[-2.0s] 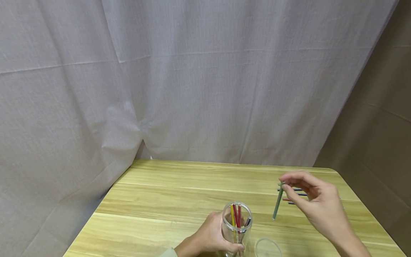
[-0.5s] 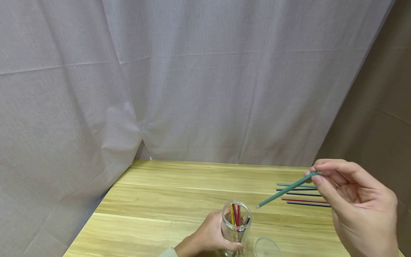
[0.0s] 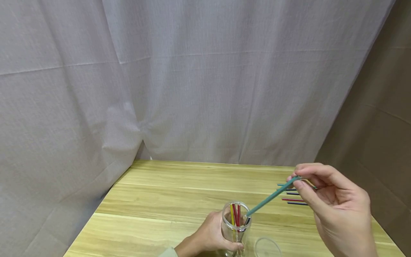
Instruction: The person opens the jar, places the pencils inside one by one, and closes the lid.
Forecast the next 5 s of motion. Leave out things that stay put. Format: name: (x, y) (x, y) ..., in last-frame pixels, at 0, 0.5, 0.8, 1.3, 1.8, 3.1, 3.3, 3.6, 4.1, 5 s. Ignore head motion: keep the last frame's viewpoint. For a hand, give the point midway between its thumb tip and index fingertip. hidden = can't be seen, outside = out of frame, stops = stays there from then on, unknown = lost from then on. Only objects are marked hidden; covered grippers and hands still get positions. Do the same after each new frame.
teal pencil: (273, 196) (249, 209) (243, 212) (238, 216) (238, 218) (242, 222) stops
dark blue pencil: (301, 204) (301, 204) (301, 204) (301, 204) (301, 204) (301, 204) (301, 204) (301, 204) (301, 204) (312, 203)
right hand: (301, 180) (270, 187) (260, 190) (251, 194) (248, 198) (262, 198) (274, 191) (295, 183) (299, 196) (299, 200)

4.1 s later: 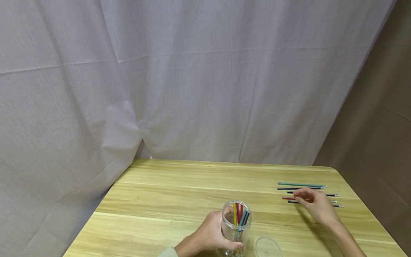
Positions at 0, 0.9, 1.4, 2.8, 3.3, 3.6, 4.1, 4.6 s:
dark blue pencil: (294, 202) (314, 204) (314, 204) (302, 212) (293, 212) (286, 209) (281, 205) (277, 204)
right hand: (300, 194) (299, 198) (298, 199) (282, 206) (276, 202) (274, 199) (274, 194) (279, 187)

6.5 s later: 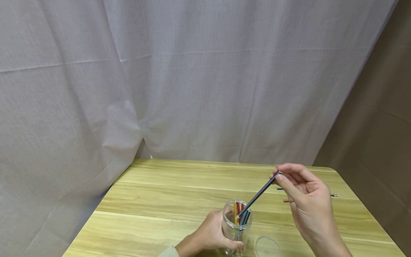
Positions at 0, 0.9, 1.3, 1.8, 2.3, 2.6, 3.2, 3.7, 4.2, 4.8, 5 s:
dark blue pencil: (258, 196) (241, 215) (240, 218) stops
red pencil: (287, 201) (287, 201) (287, 201) (287, 201) (287, 201) (287, 201) (287, 201) (309, 198) (311, 201) (310, 208) (308, 209)
right hand: (283, 172) (256, 193) (252, 199) (258, 197) (284, 189) (298, 182) (298, 190) (294, 197) (295, 200) (290, 203) (287, 202)

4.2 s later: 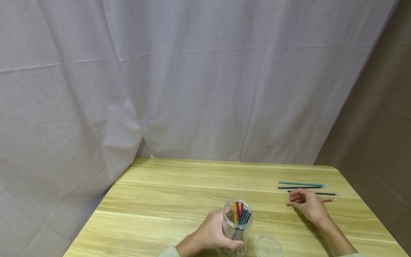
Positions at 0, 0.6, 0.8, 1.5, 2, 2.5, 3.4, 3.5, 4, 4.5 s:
red pencil: (311, 203) (312, 210) (309, 211) (285, 207) (281, 202) (273, 193) (285, 184) (286, 183) (283, 186) (260, 194)
right hand: (296, 199) (291, 202) (288, 202) (273, 196) (276, 184) (284, 177) (311, 169) (314, 168) (316, 167) (289, 175)

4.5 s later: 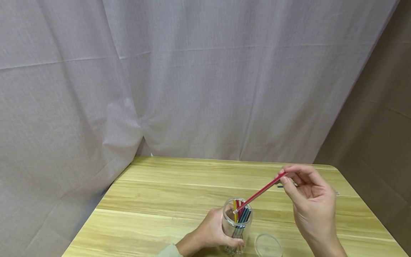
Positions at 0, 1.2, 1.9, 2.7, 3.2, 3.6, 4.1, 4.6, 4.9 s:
red pencil: (260, 193) (241, 217) stops
dark blue pencil: (315, 193) (315, 193) (315, 193) (315, 193) (315, 193) (311, 189) (312, 190) (310, 196) (302, 199)
right hand: (289, 174) (260, 200) (284, 188) (305, 183) (303, 187) (301, 188) (300, 189) (294, 191) (284, 194)

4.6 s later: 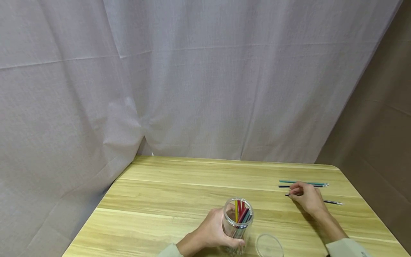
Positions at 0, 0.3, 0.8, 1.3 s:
dark blue pencil: (313, 199) (305, 202) (283, 202) (271, 203)
right hand: (295, 192) (285, 194) (273, 189) (267, 181)

